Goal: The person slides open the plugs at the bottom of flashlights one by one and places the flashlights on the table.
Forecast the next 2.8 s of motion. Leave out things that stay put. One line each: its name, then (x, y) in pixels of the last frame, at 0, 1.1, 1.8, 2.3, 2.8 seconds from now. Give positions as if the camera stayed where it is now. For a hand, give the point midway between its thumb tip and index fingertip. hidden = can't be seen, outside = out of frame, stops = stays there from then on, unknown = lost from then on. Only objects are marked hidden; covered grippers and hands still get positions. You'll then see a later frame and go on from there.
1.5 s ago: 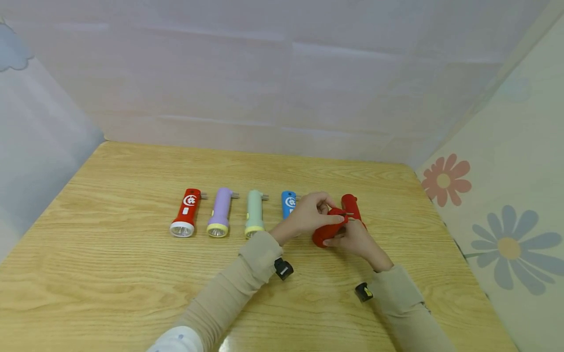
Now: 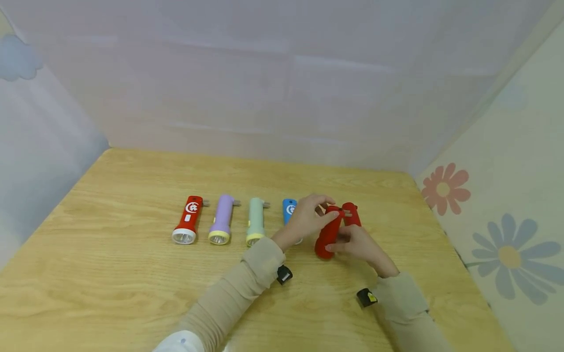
left hand: (344, 211) (336, 209) (331, 207) (327, 209) (326, 218)
right hand: (333, 245) (331, 241) (328, 238) (329, 233) (328, 230)

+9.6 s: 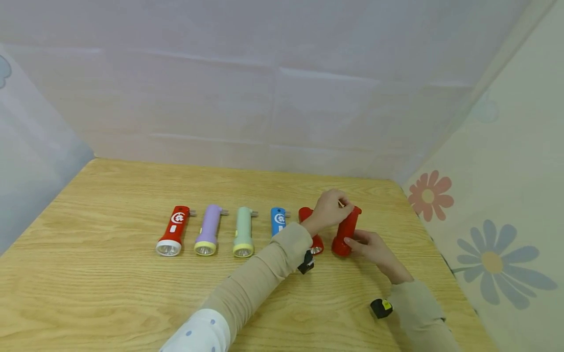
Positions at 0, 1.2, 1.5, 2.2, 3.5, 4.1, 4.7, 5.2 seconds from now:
left hand: (359, 209) (361, 213) (361, 216) (361, 221) stops

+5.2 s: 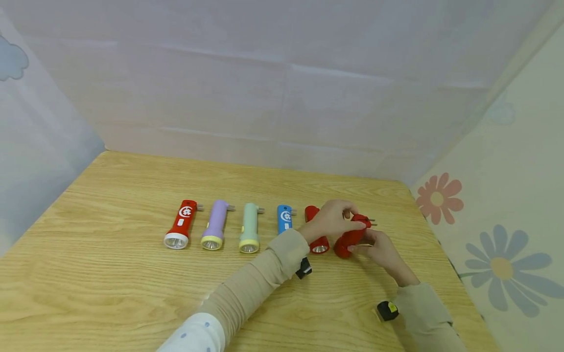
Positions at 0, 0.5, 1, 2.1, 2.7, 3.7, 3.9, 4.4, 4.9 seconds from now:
all-red flashlight: (352, 237) (351, 235) (349, 235) (347, 233) stops
left hand: (369, 223) (364, 217) (364, 213) (358, 211) (355, 213) (350, 218) (349, 219) (349, 224) (349, 217)

